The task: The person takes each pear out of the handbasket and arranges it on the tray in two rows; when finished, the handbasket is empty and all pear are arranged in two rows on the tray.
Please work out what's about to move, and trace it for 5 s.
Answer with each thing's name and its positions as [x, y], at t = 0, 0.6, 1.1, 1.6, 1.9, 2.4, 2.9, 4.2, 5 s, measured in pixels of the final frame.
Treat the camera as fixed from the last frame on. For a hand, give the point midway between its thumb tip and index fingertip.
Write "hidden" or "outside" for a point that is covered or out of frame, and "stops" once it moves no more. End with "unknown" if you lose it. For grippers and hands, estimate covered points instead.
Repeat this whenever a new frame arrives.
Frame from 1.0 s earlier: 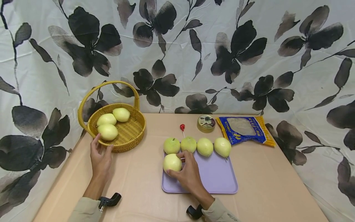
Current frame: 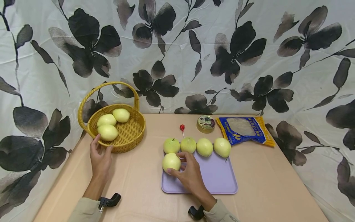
pale yellow-green pear: [108, 133] [108, 133] [108, 133] [108, 133] [108, 133] [108, 133] [107, 132] [112, 123] [136, 133]
right hand: [171, 163] [167, 155] [138, 140] [113, 126] [108, 124] [105, 127] [103, 130] [108, 122] [134, 132]

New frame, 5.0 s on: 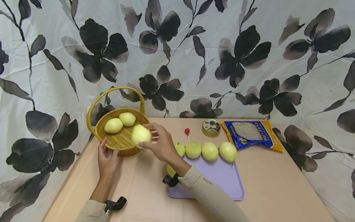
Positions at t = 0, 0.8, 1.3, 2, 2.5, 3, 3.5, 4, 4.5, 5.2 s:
pale yellow-green pear: [141, 136] [171, 148] [190, 158] [192, 167] [192, 166] [191, 167] [192, 166] [191, 163] stops
right hand: [139, 135] [172, 148] [192, 157] [193, 166] [194, 165] [195, 166] [198, 167] [194, 150] [159, 125] [125, 116]

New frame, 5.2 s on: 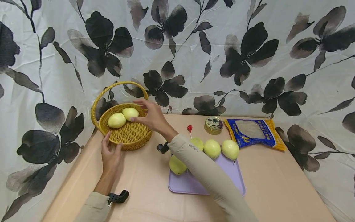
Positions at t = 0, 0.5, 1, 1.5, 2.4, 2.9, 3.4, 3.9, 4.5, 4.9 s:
pale yellow-green pear: [130, 113] [130, 113] [130, 114] [131, 116] [132, 124] [131, 123] [131, 119] [143, 123] [172, 136] [194, 143]
right hand: [129, 110] [127, 112] [127, 113] [130, 113] [128, 123] [127, 123] [128, 118] [141, 123] [171, 137] [194, 143]

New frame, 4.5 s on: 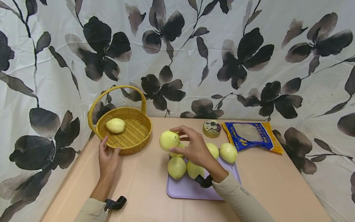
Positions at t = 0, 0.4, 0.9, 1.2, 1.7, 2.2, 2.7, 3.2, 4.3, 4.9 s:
pale yellow-green pear: [170, 141] [192, 148] [212, 159] [216, 166] [214, 170] stops
right hand: [169, 141] [192, 148] [213, 159] [216, 165] [214, 170] [213, 163] [196, 142] [162, 125] [120, 122] [114, 124]

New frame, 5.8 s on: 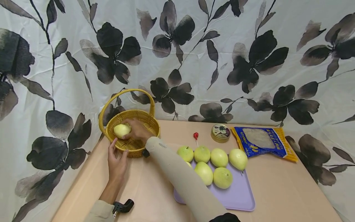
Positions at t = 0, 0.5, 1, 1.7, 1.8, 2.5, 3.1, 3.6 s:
pale yellow-green pear: [122, 131] [124, 135] [130, 127] [141, 126] [144, 128] [178, 136] [222, 155] [241, 172]
right hand: [120, 131] [121, 135] [127, 127] [139, 126] [141, 127] [177, 137] [222, 154] [242, 172]

